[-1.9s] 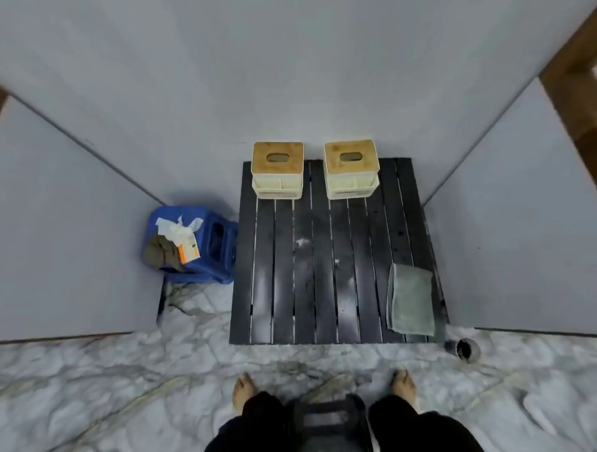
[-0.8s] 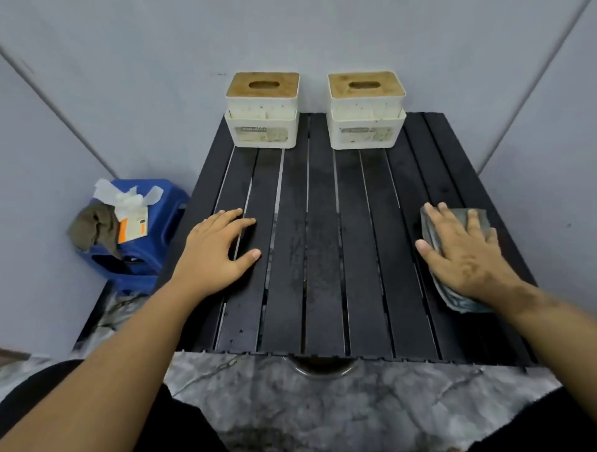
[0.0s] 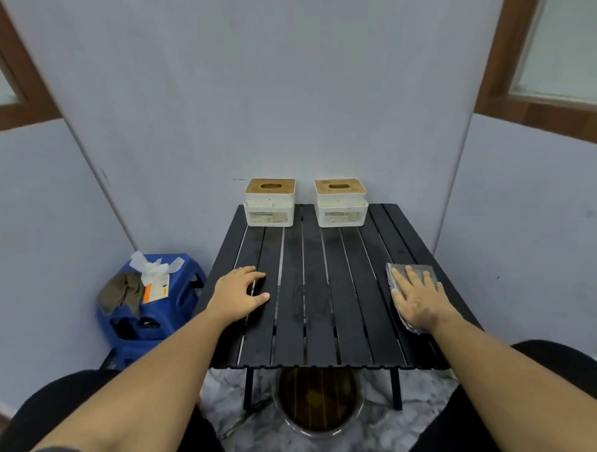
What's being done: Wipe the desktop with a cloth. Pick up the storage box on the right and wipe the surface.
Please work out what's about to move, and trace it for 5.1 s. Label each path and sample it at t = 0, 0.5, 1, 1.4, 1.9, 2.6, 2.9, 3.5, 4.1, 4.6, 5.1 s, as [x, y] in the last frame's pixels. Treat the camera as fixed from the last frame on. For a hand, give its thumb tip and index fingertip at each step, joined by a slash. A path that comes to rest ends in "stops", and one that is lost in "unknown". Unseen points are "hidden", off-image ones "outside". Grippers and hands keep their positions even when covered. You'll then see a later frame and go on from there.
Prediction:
grey-blue cloth: [413, 294] [410, 294] [376, 225] [360, 210] [355, 216] [359, 302] [357, 317] [367, 287] [363, 299] [365, 299] [342, 302]
white storage box with wooden lid: [340, 202] [340, 202] [340, 202] [337, 204] [334, 209] [319, 284] stops
left hand: [268, 295]/[264, 275] [276, 285]/[267, 269] [328, 215]/[318, 195] [332, 211]/[323, 191] [324, 220]/[315, 196] [305, 307]/[293, 268] [305, 317]/[293, 274] [305, 315]/[293, 272] [302, 315]/[296, 317] stops
right hand: [396, 289]/[397, 268] [392, 279]/[393, 261] [379, 202]/[375, 201] [348, 210]/[359, 186] [339, 224]/[357, 187] [338, 322]/[354, 247] [337, 322]/[357, 258] [358, 263]/[356, 237] [347, 278]/[343, 268] [349, 279]/[338, 266] [325, 278]/[315, 264]

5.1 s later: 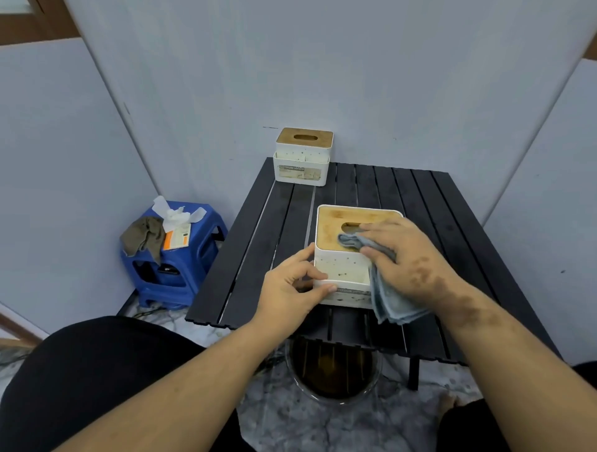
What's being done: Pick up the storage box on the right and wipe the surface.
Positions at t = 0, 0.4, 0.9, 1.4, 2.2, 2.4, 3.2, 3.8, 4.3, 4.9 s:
grey-blue cloth: [385, 280] [369, 266] [349, 254] [354, 247] [421, 296] [428, 279] [373, 216] [361, 219] [383, 248] [398, 253]
right hand: [364, 248]/[354, 231] [350, 226]/[344, 224] [321, 221]/[319, 219] [328, 218]/[322, 204] [405, 262]/[387, 238] [402, 242]/[388, 224] [340, 216]/[330, 201] [325, 222]/[309, 206] [380, 251]/[363, 231] [392, 255]/[370, 234]

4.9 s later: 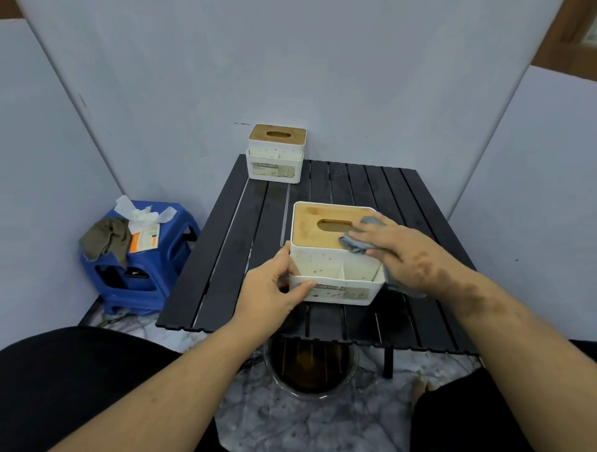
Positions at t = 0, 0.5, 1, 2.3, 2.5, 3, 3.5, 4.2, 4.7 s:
grey-blue cloth: [371, 248] [334, 244] [353, 225] [327, 256] [319, 250] [391, 255] [348, 260] [396, 282] [379, 307]
right hand: [366, 249]/[344, 230] [315, 246]/[296, 226] [340, 212]/[330, 195] [285, 234]/[275, 218] [286, 217]/[280, 205] [364, 222]/[361, 204] [319, 242]/[308, 224] [382, 271]/[372, 239] [364, 303]/[373, 269]

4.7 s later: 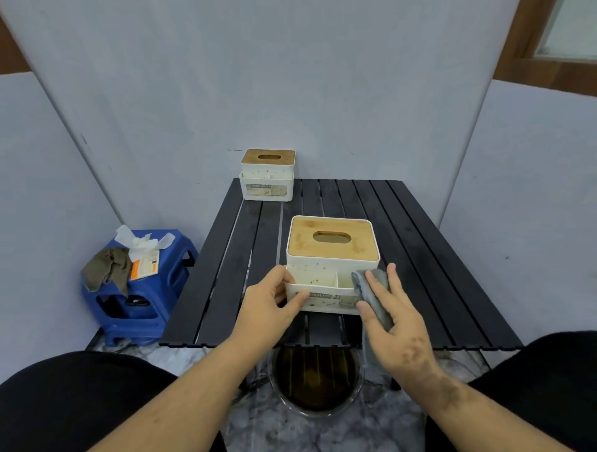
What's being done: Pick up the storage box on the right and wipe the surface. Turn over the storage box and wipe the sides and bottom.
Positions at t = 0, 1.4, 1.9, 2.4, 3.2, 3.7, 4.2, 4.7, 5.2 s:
grey-blue cloth: [373, 308] [378, 250] [373, 241] [380, 245] [372, 253] [337, 242] [337, 246] [329, 244] [330, 239]
white storage box with wooden lid: [331, 264] [322, 225] [325, 226] [332, 225] [305, 227] [298, 223] [299, 227] stops
left hand: [305, 293]/[293, 293] [308, 216]/[294, 211] [306, 191]/[299, 181] [366, 219]/[338, 204] [291, 234]/[296, 208] [300, 237]/[296, 211] stops
right hand: [359, 305]/[364, 272] [356, 219]/[351, 197] [362, 218]/[359, 193] [373, 216]/[367, 199] [358, 231]/[361, 206] [321, 238]/[317, 218] [321, 233]/[327, 208] [314, 232]/[304, 223] [313, 235]/[317, 215]

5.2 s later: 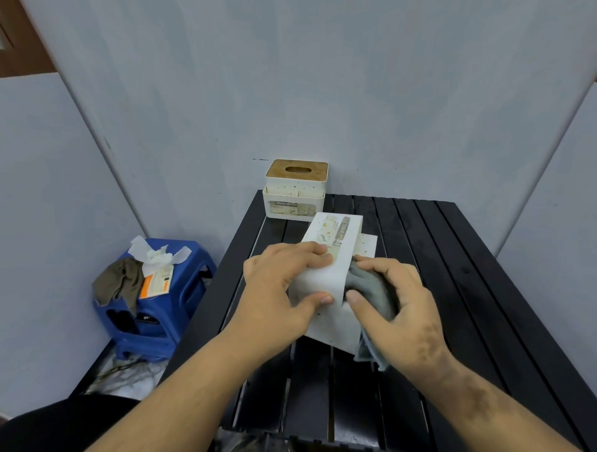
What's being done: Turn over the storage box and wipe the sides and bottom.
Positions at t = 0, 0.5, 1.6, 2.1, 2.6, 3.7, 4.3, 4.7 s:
grey-blue cloth: [371, 303] [374, 309] [384, 309] [437, 275] [406, 261] [397, 263] [405, 272] [392, 264]
white storage box with wooden lid: [333, 281] [336, 283] [343, 286] [345, 287] [354, 288] stops
left hand: [330, 298]/[331, 257] [332, 301]/[333, 260] [339, 304]/[343, 264] [335, 305]/[344, 266] [348, 310]/[357, 269] [349, 307]/[358, 271] stops
right hand: [348, 294]/[355, 266] [346, 291]/[370, 270] [354, 298]/[370, 279] [424, 263]/[442, 243] [382, 250]/[404, 233] [368, 251]/[388, 237] [374, 261]/[394, 245] [361, 256]/[382, 241]

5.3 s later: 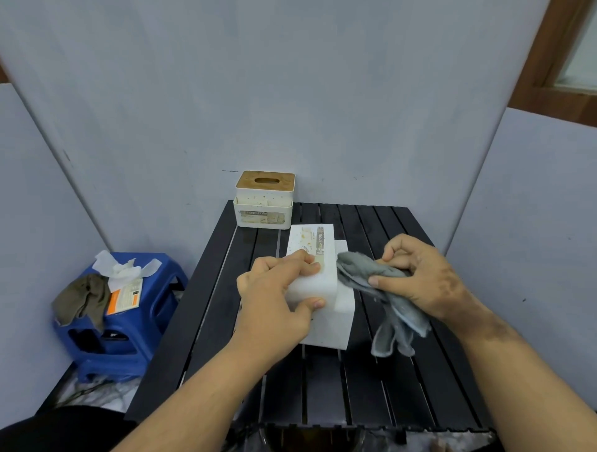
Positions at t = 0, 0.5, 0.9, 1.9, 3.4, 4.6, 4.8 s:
grey-blue cloth: [384, 296] [350, 257] [388, 277] [322, 240] [344, 284] [337, 261] [335, 289]
left hand: [317, 301]/[323, 271] [318, 300]/[320, 270] [317, 298]/[318, 262] [290, 292]/[301, 275] [273, 253]/[285, 234] [308, 305]/[305, 225] [307, 305]/[306, 225]
right hand: [370, 283]/[386, 266] [335, 242]/[347, 233] [382, 253]/[396, 231] [303, 223]/[292, 213] [337, 274]/[328, 252] [332, 256]/[321, 241] [330, 286]/[315, 270]

